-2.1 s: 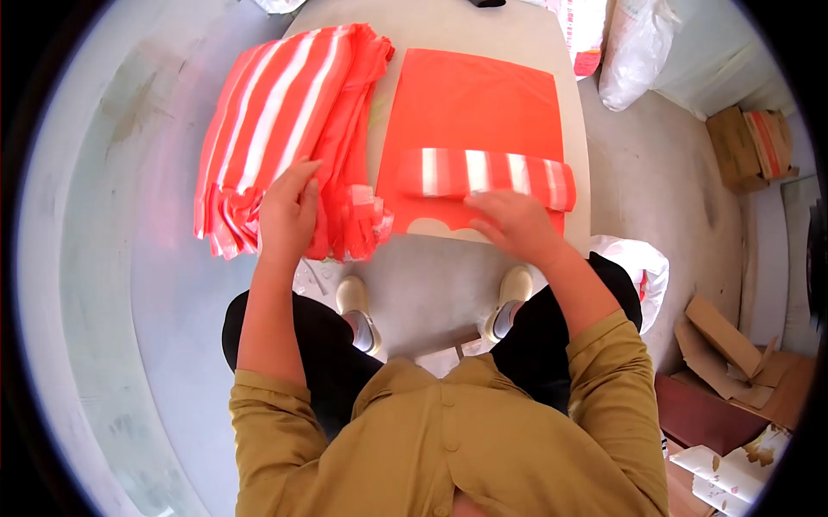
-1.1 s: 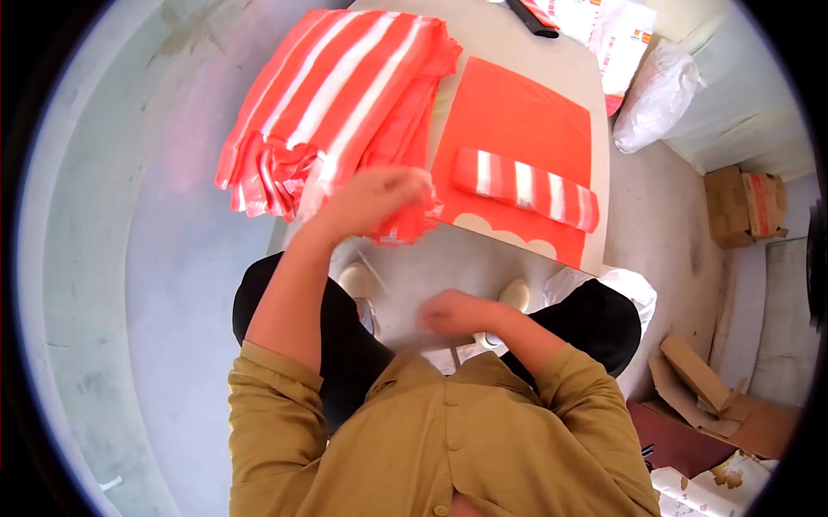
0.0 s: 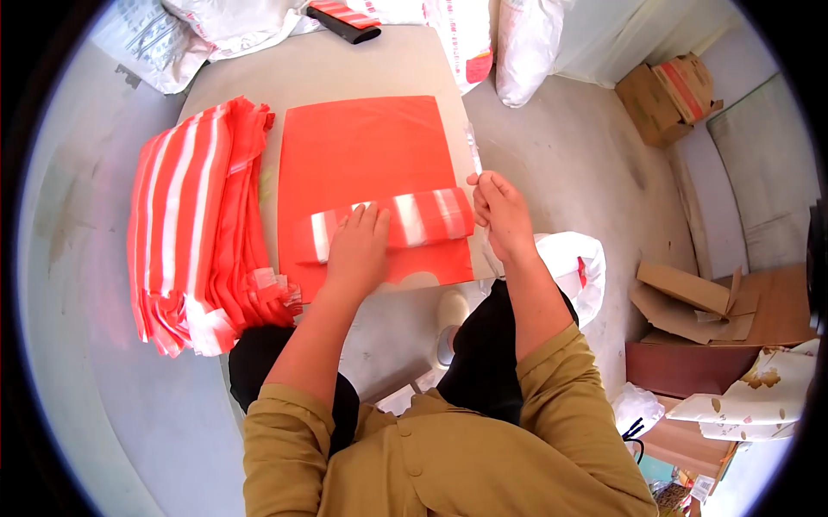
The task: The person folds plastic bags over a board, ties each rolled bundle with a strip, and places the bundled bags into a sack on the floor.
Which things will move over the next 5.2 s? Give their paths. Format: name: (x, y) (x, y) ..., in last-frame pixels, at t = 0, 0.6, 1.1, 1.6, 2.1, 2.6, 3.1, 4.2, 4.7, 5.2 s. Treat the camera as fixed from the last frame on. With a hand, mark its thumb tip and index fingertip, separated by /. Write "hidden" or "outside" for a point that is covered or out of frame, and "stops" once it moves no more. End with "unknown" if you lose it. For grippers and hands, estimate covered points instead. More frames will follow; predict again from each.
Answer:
rolled red-and-white striped bag bundle: (393, 224) (399, 215) (358, 230) (355, 245) (356, 245) (351, 255) (351, 262) (350, 268) (350, 266) (351, 261)
thin white tying strip: (476, 174) (471, 190) (416, 249) (389, 235) (383, 232) (314, 208) (308, 214) (321, 229) (330, 236) (335, 239)
left hand: (376, 241)/(380, 212) (379, 240)/(388, 222) (355, 236)/(356, 223) (342, 241)/(327, 210) (341, 241)/(332, 215) (320, 247)/(322, 231) (305, 241)/(310, 234) (324, 242)/(320, 241) (324, 239)/(323, 242) (314, 245)/(305, 252)
right hand: (484, 176)/(472, 185) (466, 181)/(461, 181) (373, 228)/(363, 217) (396, 234)/(384, 231) (383, 223)/(374, 222) (341, 218)/(333, 203) (330, 232)/(323, 225) (337, 235)/(329, 231) (341, 241)/(341, 238) (362, 233)/(369, 237)

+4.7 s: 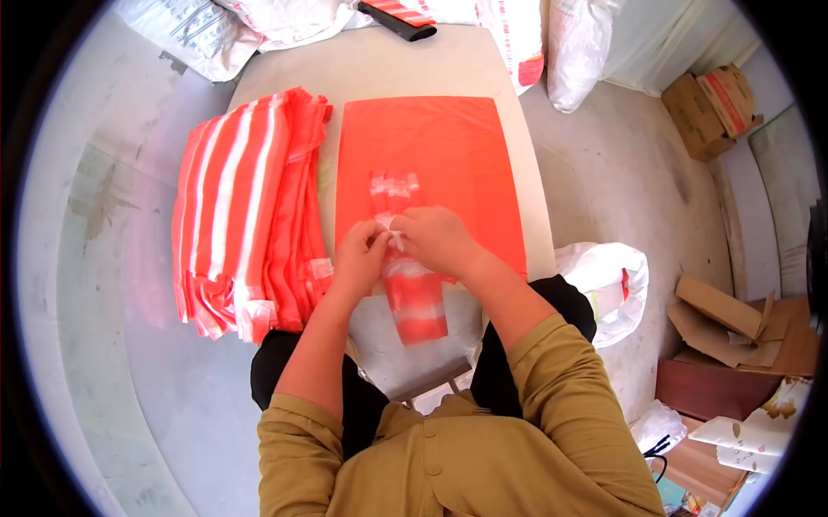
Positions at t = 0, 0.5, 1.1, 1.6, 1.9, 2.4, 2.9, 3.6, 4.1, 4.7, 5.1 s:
thin white tying strip: (391, 231) (396, 235) (382, 240) (391, 229) (414, 245) (394, 223) (393, 224) (391, 226) (390, 230) (398, 241) (398, 238)
left hand: (385, 234)/(383, 237) (373, 240)/(363, 245) (384, 240)/(368, 244) (387, 236)/(392, 226) (396, 237)/(399, 224) (394, 234)/(392, 241) (388, 239)/(387, 233) (388, 232)/(390, 239) (379, 229)/(376, 234) (387, 249)/(378, 239) (391, 237)/(401, 233)
right hand: (403, 237)/(402, 235) (424, 231)/(430, 236) (398, 243)/(403, 248) (395, 240)/(394, 238) (396, 243)/(391, 239) (401, 237)/(394, 228) (401, 235)/(396, 230) (399, 239)/(392, 235) (403, 248)/(404, 245) (428, 242)/(428, 211) (432, 217)/(437, 195)

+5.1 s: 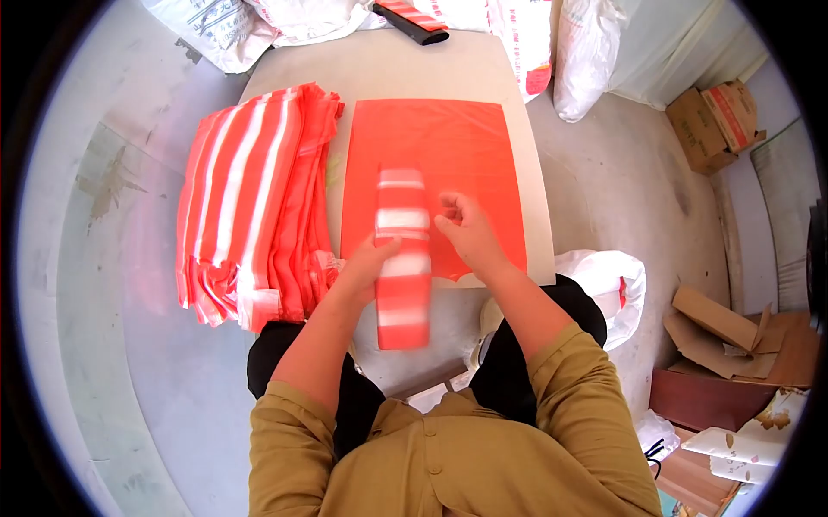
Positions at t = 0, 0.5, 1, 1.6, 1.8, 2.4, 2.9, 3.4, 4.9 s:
rolled red-and-white striped bag bundle: (404, 257) (411, 248) (506, 196) (602, 312) (580, 320) (585, 313) (584, 312) (585, 316) (619, 299)
thin white tying strip: (404, 234) (408, 217) (491, 165) hidden hidden hidden hidden hidden hidden
left hand: (397, 232)/(406, 230) (385, 213)/(400, 213) (392, 223)/(395, 214) (412, 259)/(408, 233) (411, 258)/(406, 233) (406, 257)/(404, 231) (404, 258)/(403, 232) (411, 258)/(398, 233) (421, 260)/(413, 240)
right hand: (438, 215)/(444, 194) (422, 219)/(416, 212) (501, 183)/(497, 154) (597, 316)/(601, 313) (566, 325)/(575, 324) (574, 322)/(576, 319) (584, 307)/(605, 301) (592, 304)/(610, 302) (603, 273)/(616, 264)

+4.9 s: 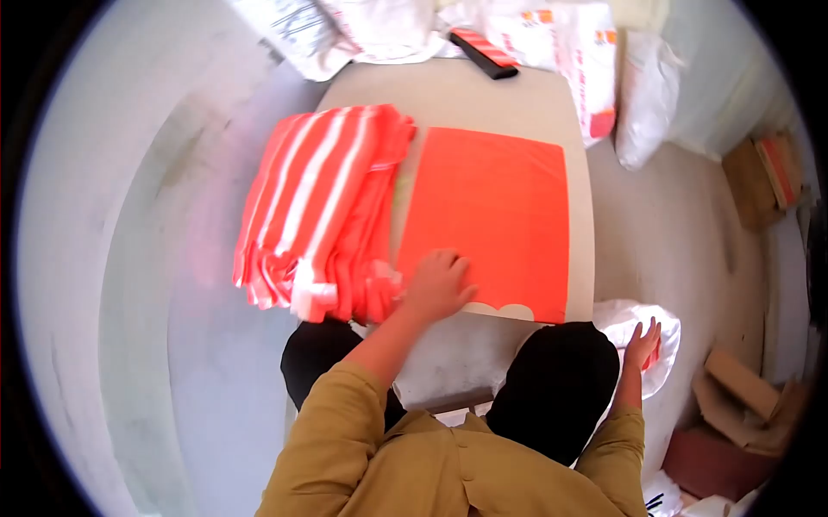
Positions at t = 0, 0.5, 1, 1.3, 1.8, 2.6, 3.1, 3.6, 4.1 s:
left hand: (469, 284)/(465, 265) (287, 250)/(282, 240) (253, 246)/(256, 237) (248, 240)/(249, 233) (263, 237)/(258, 227) (241, 249)/(255, 241) (266, 256)/(277, 253) (267, 243)/(274, 237) (266, 239)/(278, 231)
right hand: (640, 324)/(653, 317) (503, 291)/(497, 260) (465, 292)/(468, 272) (461, 292)/(465, 273) (461, 292)/(466, 275) (459, 291)/(465, 277) (461, 291)/(465, 276) (405, 268)/(412, 244) (372, 223)/(374, 213)

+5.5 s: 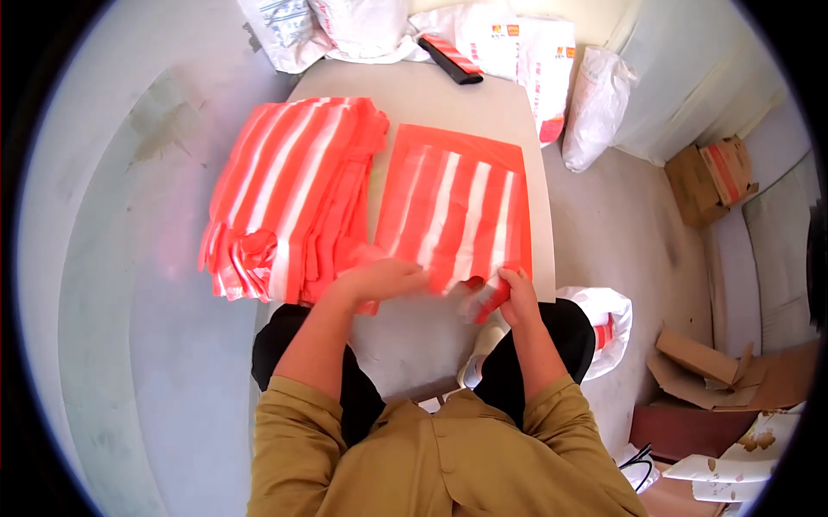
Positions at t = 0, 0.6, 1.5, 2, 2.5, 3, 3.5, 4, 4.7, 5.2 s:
red-and-white striped plastic bags: (450, 217) (459, 228) (462, 219) (463, 225) (464, 223) (467, 225) (473, 228) (473, 216) (474, 209) (472, 209)
left hand: (422, 270)/(412, 276) (398, 239)/(386, 212) (400, 247)/(388, 224) (408, 250)/(396, 236) (413, 300)/(381, 267) (399, 283)/(387, 274) (400, 307)/(390, 289) (462, 262)/(457, 245) stops
right hand: (502, 270)/(497, 263) (507, 279)/(503, 273) (518, 264)/(510, 257) (527, 269)/(518, 261) (524, 267)/(514, 260) (523, 308)/(537, 283) (526, 311)/(525, 290) (507, 265)/(496, 257) (478, 241)/(465, 251) (484, 289)/(476, 280)

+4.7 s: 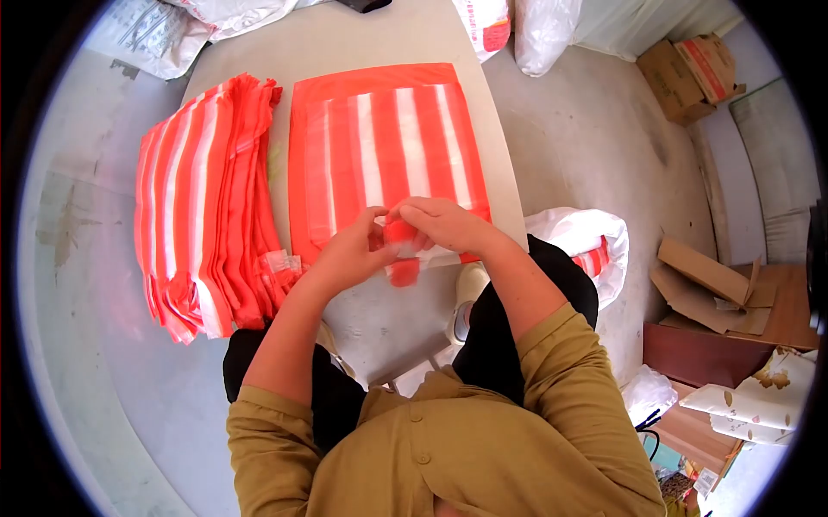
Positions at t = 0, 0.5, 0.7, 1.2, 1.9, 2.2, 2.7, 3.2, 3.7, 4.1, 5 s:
red-and-white striped plastic bags: (391, 165) (389, 166) (390, 165) (392, 161) (390, 162) (390, 162) (390, 166) (392, 189) stops
left hand: (393, 247)/(388, 220) (394, 237)/(387, 215) (394, 243)/(402, 225) (387, 252)/(393, 232) (387, 239)/(390, 215) (379, 242)/(391, 222) (364, 252)/(375, 230) (375, 250)/(386, 234) (363, 234)/(373, 229) (345, 250)/(336, 245) (341, 222)/(330, 220)
right hand: (403, 208)/(394, 221) (428, 266)/(413, 257) (428, 268)/(414, 263) (414, 239)/(417, 238) (419, 247)/(404, 234) (418, 238)/(402, 224) (427, 239)/(415, 233) (433, 256)/(431, 255) (431, 236)/(431, 238) (420, 218)/(423, 219) (456, 192)/(458, 180)

